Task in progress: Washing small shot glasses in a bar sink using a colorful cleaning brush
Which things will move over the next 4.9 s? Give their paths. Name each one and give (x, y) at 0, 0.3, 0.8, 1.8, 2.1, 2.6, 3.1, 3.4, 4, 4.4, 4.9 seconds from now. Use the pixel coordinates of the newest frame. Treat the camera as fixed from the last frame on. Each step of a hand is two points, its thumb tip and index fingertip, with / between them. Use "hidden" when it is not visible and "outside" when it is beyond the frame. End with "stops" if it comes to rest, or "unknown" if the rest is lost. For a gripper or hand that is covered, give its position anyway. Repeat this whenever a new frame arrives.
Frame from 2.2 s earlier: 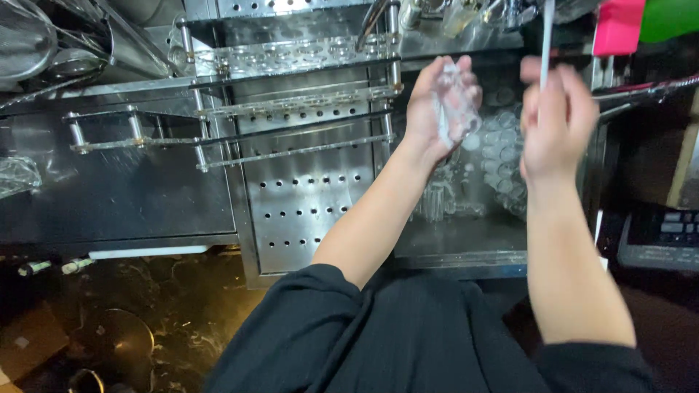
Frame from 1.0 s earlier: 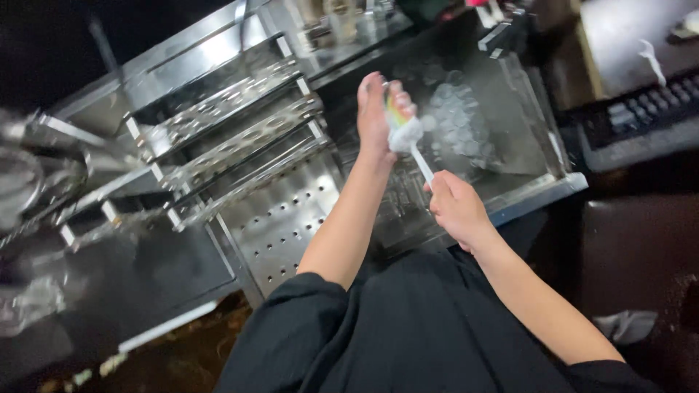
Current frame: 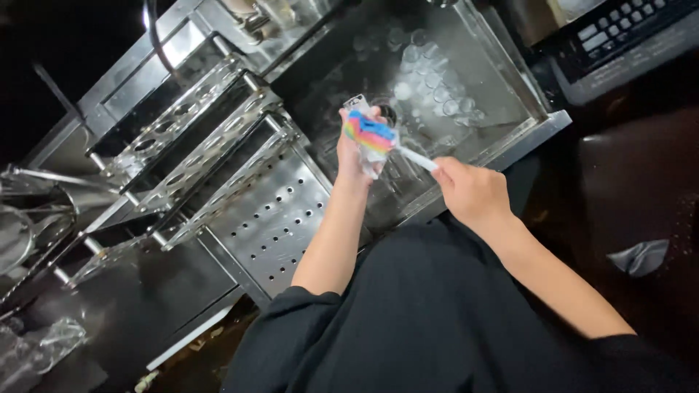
rainbow sponge brush with white handle: (390, 143) (404, 118) (447, 95) (477, 97) (476, 97) (464, 87) (384, 115) (377, 116) (424, 108) (411, 111) (419, 112)
clear tall shot glass: (364, 129) (362, 135) (379, 132) hidden hidden hidden hidden hidden hidden hidden hidden
clear tall shot glass: hidden hidden hidden hidden (360, 115) (357, 62) (340, 86) (346, 90) (374, 93) (392, 110) (411, 110)
left hand: (342, 110)/(377, 105) (336, 109)/(377, 97) (380, 116)/(379, 116) (384, 75)/(392, 88) (375, 127)/(375, 121) (369, 54)/(353, 47) (338, 69)/(329, 67) (336, 72)/(334, 69) (360, 75)/(369, 66) (367, 78)/(398, 79) (383, 73)/(414, 85)
right hand: (437, 169)/(442, 165) (439, 162)/(445, 158) (479, 130)/(480, 128) (518, 119)/(507, 117) (514, 118)/(506, 117) (501, 114)/(497, 112) (416, 136)/(422, 132) (401, 136)/(388, 140) (459, 152)/(463, 147) (450, 150)/(447, 146) (455, 152)/(454, 148)

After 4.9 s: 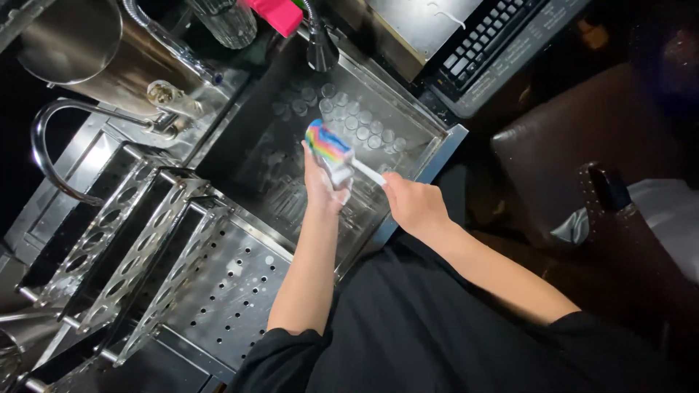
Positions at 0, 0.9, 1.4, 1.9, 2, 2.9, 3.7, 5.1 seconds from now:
rainbow sponge brush with white handle: (345, 158) (360, 103) (385, 100) (382, 107) (383, 106) (376, 105) (358, 124) (349, 158)
clear tall shot glass: (331, 164) (310, 147) (314, 142) (319, 112) (319, 112) (319, 112) hidden hidden
clear tall shot glass: hidden hidden hidden hidden hidden hidden (265, 142) (283, 151)
left hand: (301, 135)/(332, 137) (297, 137)/(319, 136) (308, 133)/(314, 143) (316, 126)/(321, 132) (318, 134)/(316, 140) (330, 166)/(321, 167) (295, 149)/(266, 129) (275, 150)/(288, 143)
right hand: (388, 185)/(387, 181) (403, 131)/(398, 122) (421, 129)/(421, 119) (418, 131)/(420, 123) (419, 129)/(420, 123) (412, 127)/(414, 121) (397, 155)/(395, 153) (392, 194)/(386, 180)

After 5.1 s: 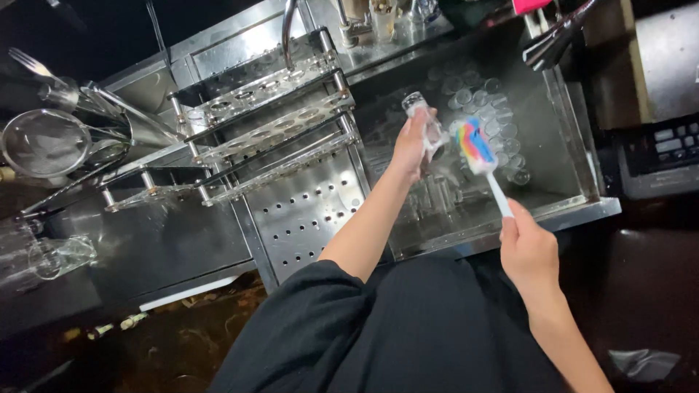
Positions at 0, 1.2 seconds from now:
rainbow sponge brush with white handle: (484, 165) (519, 132)
clear tall shot glass: (424, 120) (431, 139)
left hand: (420, 115)/(431, 116) (443, 135)/(437, 134)
right hand: (504, 222)/(503, 205) (545, 179)/(548, 163)

